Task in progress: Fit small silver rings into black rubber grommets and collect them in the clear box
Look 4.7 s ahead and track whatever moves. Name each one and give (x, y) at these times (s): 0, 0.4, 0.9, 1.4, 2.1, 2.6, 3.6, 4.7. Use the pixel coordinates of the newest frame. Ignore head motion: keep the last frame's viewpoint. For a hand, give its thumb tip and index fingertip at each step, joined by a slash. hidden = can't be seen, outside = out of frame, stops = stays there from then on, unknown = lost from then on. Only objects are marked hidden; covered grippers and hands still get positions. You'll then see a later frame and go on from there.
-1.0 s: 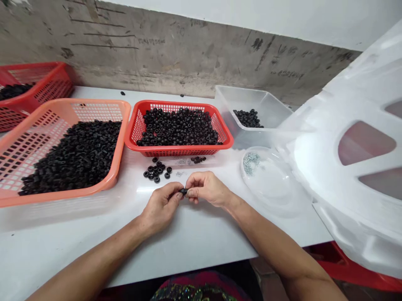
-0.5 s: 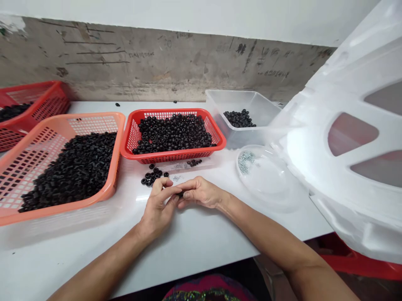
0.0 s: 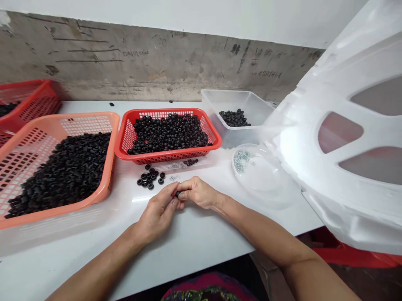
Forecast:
black rubber grommet: (177, 195) (212, 142) hidden hidden hidden hidden hidden hidden
left hand: (175, 200)/(180, 184) (164, 190)/(165, 183) (157, 179)/(153, 184) (170, 192)/(174, 192) (169, 195)/(169, 193) (161, 186)/(169, 176) (155, 185)/(165, 180) (174, 192)/(175, 190)
right hand: (176, 199)/(171, 199) (211, 144)/(206, 135) (205, 164)/(206, 169) (190, 184)/(182, 189) (189, 186)/(193, 191) (209, 164)/(202, 160) (204, 166)/(199, 170) (187, 184)/(184, 179)

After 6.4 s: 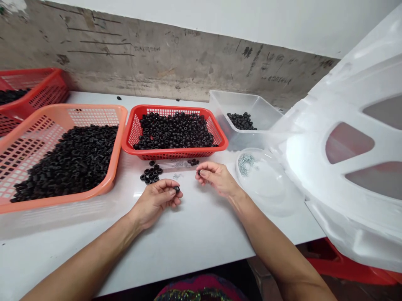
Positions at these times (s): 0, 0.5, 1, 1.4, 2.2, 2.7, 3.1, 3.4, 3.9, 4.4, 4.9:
black rubber grommet: (177, 189) (178, 190) (178, 189) (179, 192) (181, 194) (181, 195) (181, 195) (181, 196) (180, 194) (182, 197) (208, 165)
small black rubber insert: (199, 172) (191, 184) (189, 186) (185, 190) hidden hidden hidden hidden hidden hidden hidden
left hand: (179, 191)/(179, 186) (179, 191)/(180, 186) (180, 191)/(179, 186) (181, 193)/(181, 188) (180, 196)/(183, 194) (178, 197)/(183, 193) (179, 198)/(185, 195) (178, 199)/(185, 194) (178, 197)/(186, 198) (180, 199)/(189, 192) (185, 204)/(191, 188)
right hand: (200, 171)/(197, 169) (192, 184)/(187, 180) (191, 186)/(188, 184) (188, 191)/(185, 189) (188, 194)/(179, 195) (188, 195)/(181, 199) (189, 196)/(181, 202) (188, 195)/(180, 200) (183, 196)/(182, 194) (188, 201)/(174, 195) (179, 209)/(175, 210)

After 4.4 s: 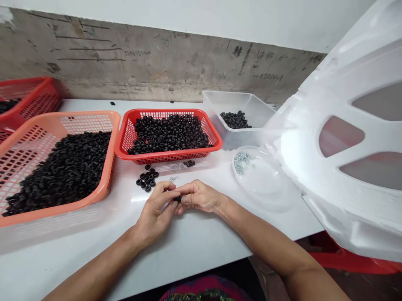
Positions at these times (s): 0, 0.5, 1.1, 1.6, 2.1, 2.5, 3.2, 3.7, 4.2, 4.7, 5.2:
black rubber grommet: (178, 199) (202, 165) (229, 128) hidden hidden hidden hidden hidden hidden hidden hidden
left hand: (176, 201)/(185, 194) (181, 206)/(187, 190) (165, 189)/(165, 176) (144, 175)/(147, 169) (152, 185)/(154, 180) (154, 183)/(159, 183) (168, 186)/(171, 185) (170, 187)/(174, 185) (171, 186)/(173, 184) (169, 189)/(170, 184) (171, 190)/(171, 185)
right hand: (183, 203)/(170, 198) (175, 212)/(172, 213) (228, 131)/(223, 124) (198, 160)/(191, 160) (198, 165)/(192, 163) (191, 169)/(185, 168) (183, 177)/(181, 182) (177, 189)/(176, 193) (177, 185)/(175, 187) (200, 163)/(195, 159) (197, 164)/(193, 162)

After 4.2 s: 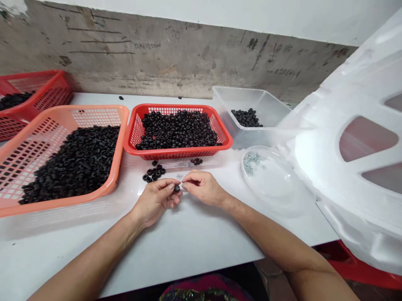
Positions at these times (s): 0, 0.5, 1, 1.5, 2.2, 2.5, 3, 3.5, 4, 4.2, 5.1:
black rubber grommet: (177, 188) (176, 187) (177, 187) (176, 186) (178, 187) (178, 188) (179, 189) (180, 192) (181, 191) (183, 192) (184, 195)
small black rubber insert: hidden hidden (204, 159) (189, 180) (182, 187) hidden hidden hidden hidden hidden hidden
left hand: (178, 185)/(180, 183) (176, 187)/(177, 183) (178, 189)/(178, 183) (177, 187)/(178, 182) (179, 188)/(180, 183) (179, 189)/(180, 184) (179, 193)/(182, 186) (179, 194)/(184, 191) stops
right hand: (184, 184)/(182, 185) (208, 162)/(202, 158) (204, 163)/(201, 161) (191, 181)/(184, 177) (188, 188)/(182, 191) (187, 189)/(180, 193) (189, 189)/(183, 195) (185, 193)/(182, 195) (182, 193)/(182, 189) (186, 195)/(175, 189) (184, 197)/(174, 197)

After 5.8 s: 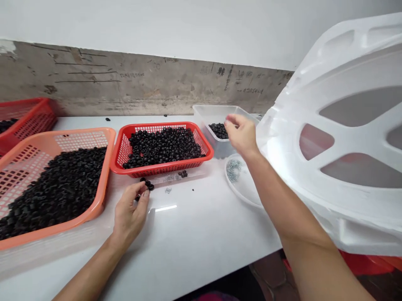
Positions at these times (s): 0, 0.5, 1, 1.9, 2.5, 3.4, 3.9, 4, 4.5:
black rubber grommet: hidden hidden hidden (160, 195) (160, 200) (161, 201) (166, 207) stops
left hand: (147, 192)/(147, 185) (140, 188)/(142, 184) (149, 192)/(151, 184) (158, 196)/(161, 193) (163, 205)/(162, 197) (163, 205)/(160, 190) (162, 212)/(169, 197) (163, 213)/(169, 198) (166, 210)/(168, 199)
right hand: (225, 123)/(224, 118) (190, 173)/(184, 174) (185, 177)/(179, 177) (183, 182)/(178, 182) (175, 187)/(170, 185) (172, 198)/(170, 203) (170, 205)/(172, 210) stops

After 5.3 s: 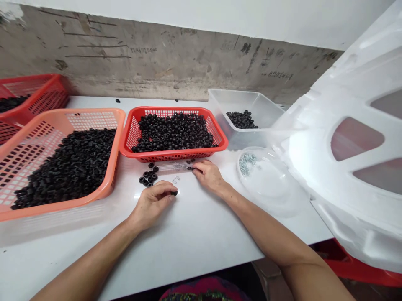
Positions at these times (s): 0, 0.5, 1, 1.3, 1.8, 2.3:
small black rubber insert: (190, 168) (188, 177) (180, 188) (178, 191) hidden hidden
right hand: (195, 170)/(191, 169) (190, 178)/(183, 176) (184, 189)/(181, 189) (182, 190)/(177, 192) (186, 191)/(180, 196) (183, 195)/(179, 199)

